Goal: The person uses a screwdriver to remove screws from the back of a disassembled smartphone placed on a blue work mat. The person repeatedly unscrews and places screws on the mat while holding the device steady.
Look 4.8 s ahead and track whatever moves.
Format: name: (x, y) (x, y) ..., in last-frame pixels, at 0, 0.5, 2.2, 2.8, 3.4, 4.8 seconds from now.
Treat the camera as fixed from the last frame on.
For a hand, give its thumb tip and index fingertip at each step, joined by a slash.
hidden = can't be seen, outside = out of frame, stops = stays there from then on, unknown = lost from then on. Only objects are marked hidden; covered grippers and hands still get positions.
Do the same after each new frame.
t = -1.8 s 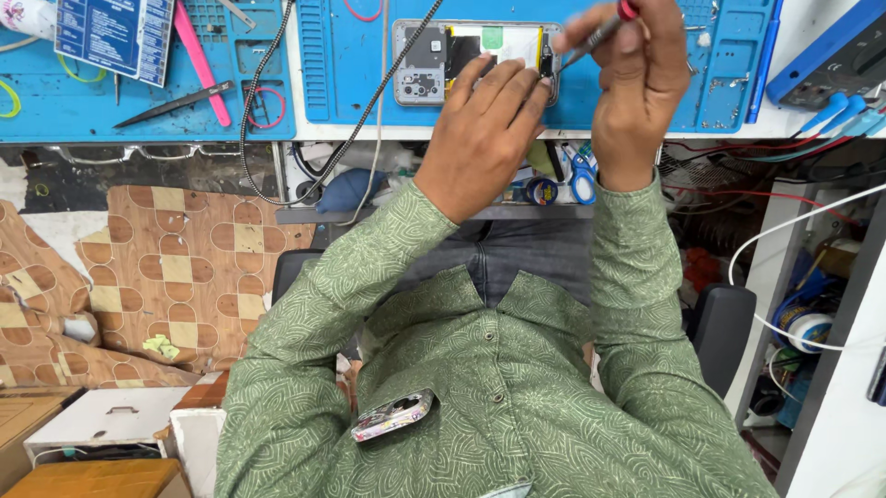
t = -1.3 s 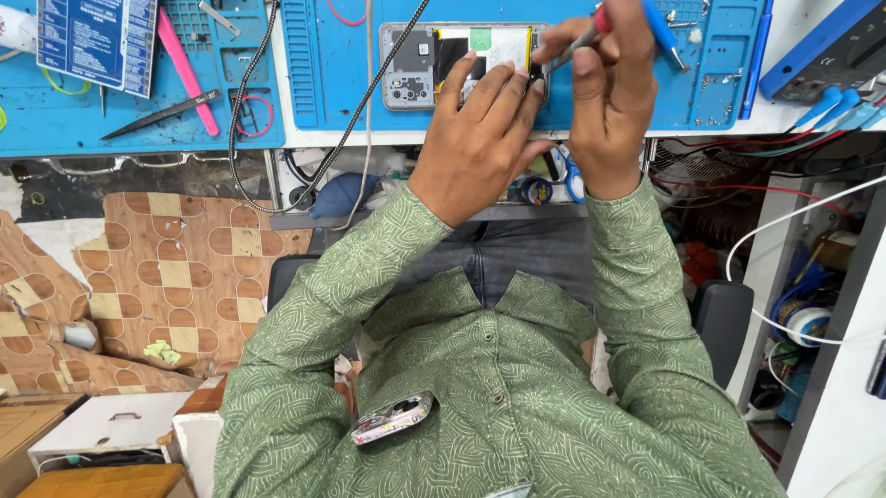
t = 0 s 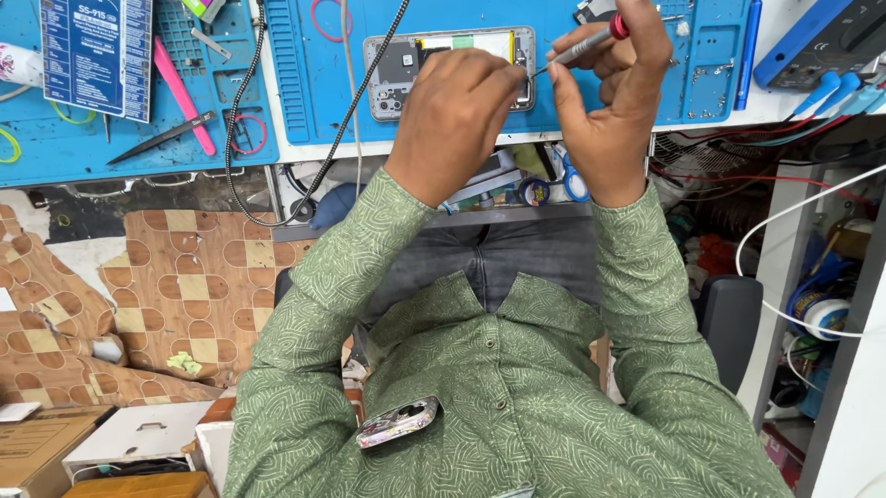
silver screwdriver with red cap: (580, 48) (626, 56) (552, 91) (564, 72) (566, 88) (575, 93)
left hand: (513, 95)/(518, 72) (524, 62)/(514, 53) (463, 31)/outside (502, 150)/(514, 103) (498, 145)/(505, 107) unknown
right hand: (554, 63)/(629, 2) (584, 71)/(699, 22) (551, 99)/(565, 56) (554, 92)/(587, 28) (540, 96)/(603, 40) (549, 106)/(619, 60)

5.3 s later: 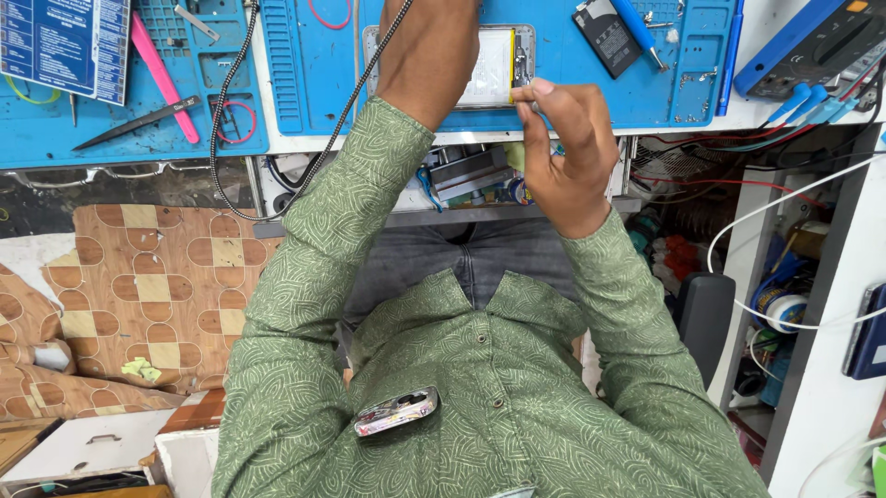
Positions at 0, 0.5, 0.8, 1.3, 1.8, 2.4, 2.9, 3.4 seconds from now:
silver screwdriver with red cap: (540, 105) (551, 85) (559, 83) (568, 77) (563, 79) (584, 40) (558, 31) (537, 30)
right hand: (522, 106)/(541, 79) (536, 100)/(559, 53) (541, 100)/(578, 46) (541, 94)/(594, 41) (534, 98)/(598, 41) (565, 48)/outside (534, 33)/outside (530, 43)/outside

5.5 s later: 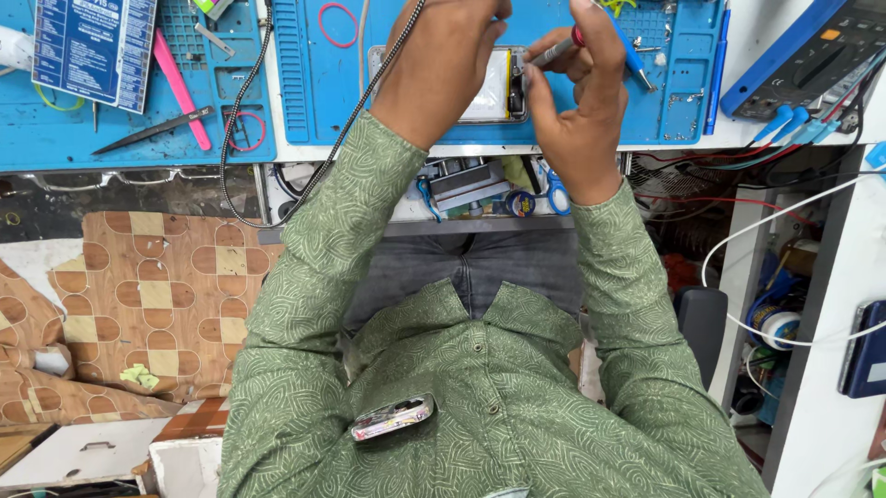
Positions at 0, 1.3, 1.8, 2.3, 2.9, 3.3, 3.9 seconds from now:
silver screwdriver with red cap: (554, 53) (557, 70) (538, 80) (542, 67) (533, 68) (539, 57) (547, 62)
right hand: (531, 67)/(586, 6) (537, 85)/(592, 29) (521, 84)/(545, 45) (545, 72)/(552, 25) (541, 63)/(547, 18) (545, 68)/(561, 10) (563, 49)/(576, 0)

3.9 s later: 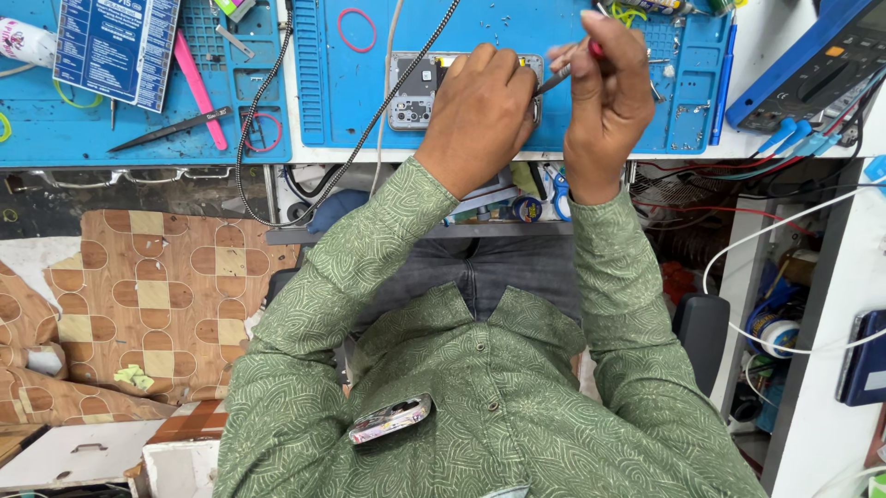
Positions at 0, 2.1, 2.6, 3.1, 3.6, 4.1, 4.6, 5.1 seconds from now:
silver screwdriver with red cap: (563, 72) (636, 74) (611, 23) (592, 23) (591, 55) (624, 102) (628, 81) (616, 76)
opened gray smartphone: (465, 91) (465, 91) (462, 95) (449, 97) (442, 111) (462, 128) (466, 125) (466, 110)
right hand: (579, 59)/(594, 13) (599, 78)/(703, 32) (586, 15)/outside (577, 17)/outside (561, 68)/(652, 1) (591, 111)/(689, 60) (589, 85)/(678, 53) (582, 87)/(667, 43)

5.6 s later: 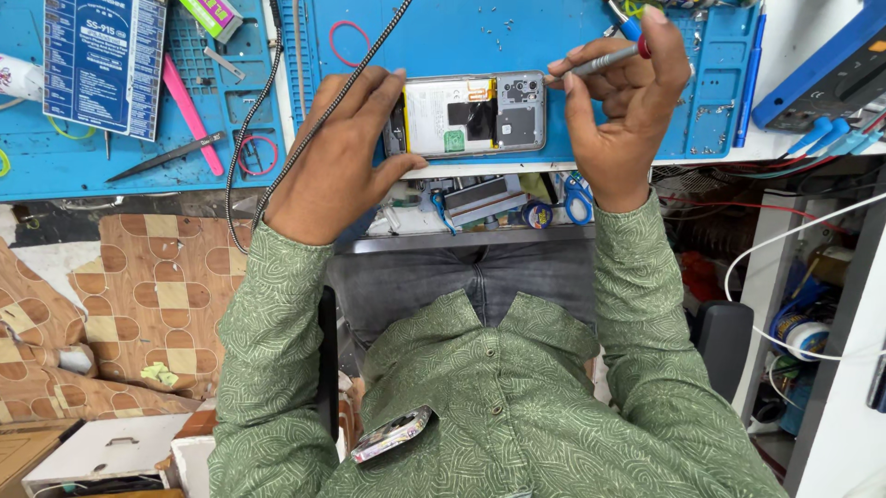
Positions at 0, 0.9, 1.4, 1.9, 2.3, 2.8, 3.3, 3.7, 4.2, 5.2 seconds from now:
silver screwdriver with red cap: (599, 64) (573, 46) (577, 42) (591, 41) (595, 59) (601, 52) (599, 48) (606, 47) (549, 24) (558, 48)
left hand: (419, 165)/(395, 69) (494, 191)/(484, 119) (498, 183)/(487, 123) (480, 161)/(471, 113) (482, 161)/(474, 115) (483, 158)/(477, 113) stops
right hand: (572, 73)/(648, 21) (569, 57)/(588, 5) (586, 46)/outside (560, 60)/outside (561, 72)/(636, 17) (560, 70)/(647, 7) (563, 69)/(646, 12) (575, 63)/(663, 11) (541, 35)/outside (536, 52)/(580, 11)

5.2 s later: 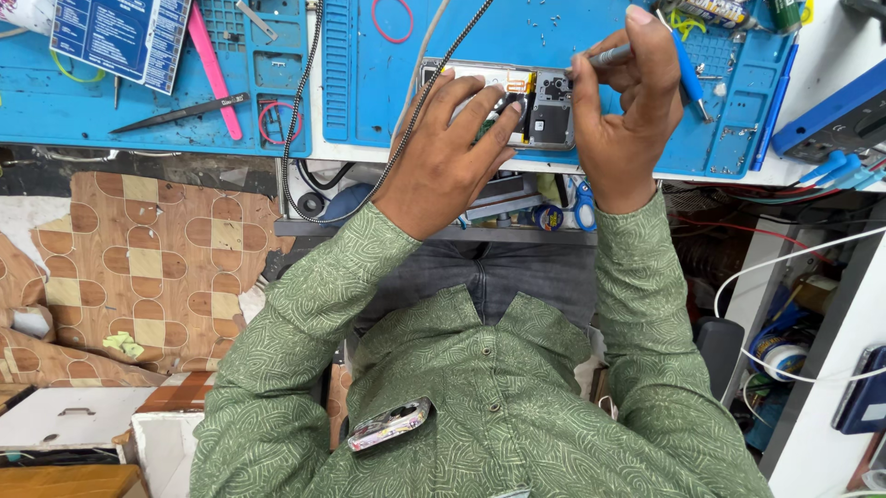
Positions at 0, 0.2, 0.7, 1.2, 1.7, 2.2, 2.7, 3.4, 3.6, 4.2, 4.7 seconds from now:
silver screwdriver with red cap: (606, 57) (611, 47) (610, 50) (606, 42) (608, 49) (619, 43) (629, 46) (632, 55) (639, 45) (648, 43) (643, 53)
right hand: (579, 57)/(640, 22) (580, 46)/(646, 4) (611, 53)/(647, 2) (624, 32)/outside (624, 37)/(639, 1) (589, 58)/outside (583, 67)/(685, 14) (592, 66)/(694, 11) (590, 64)/(701, 12) (616, 53)/(723, 6) (610, 63)/(712, 16)

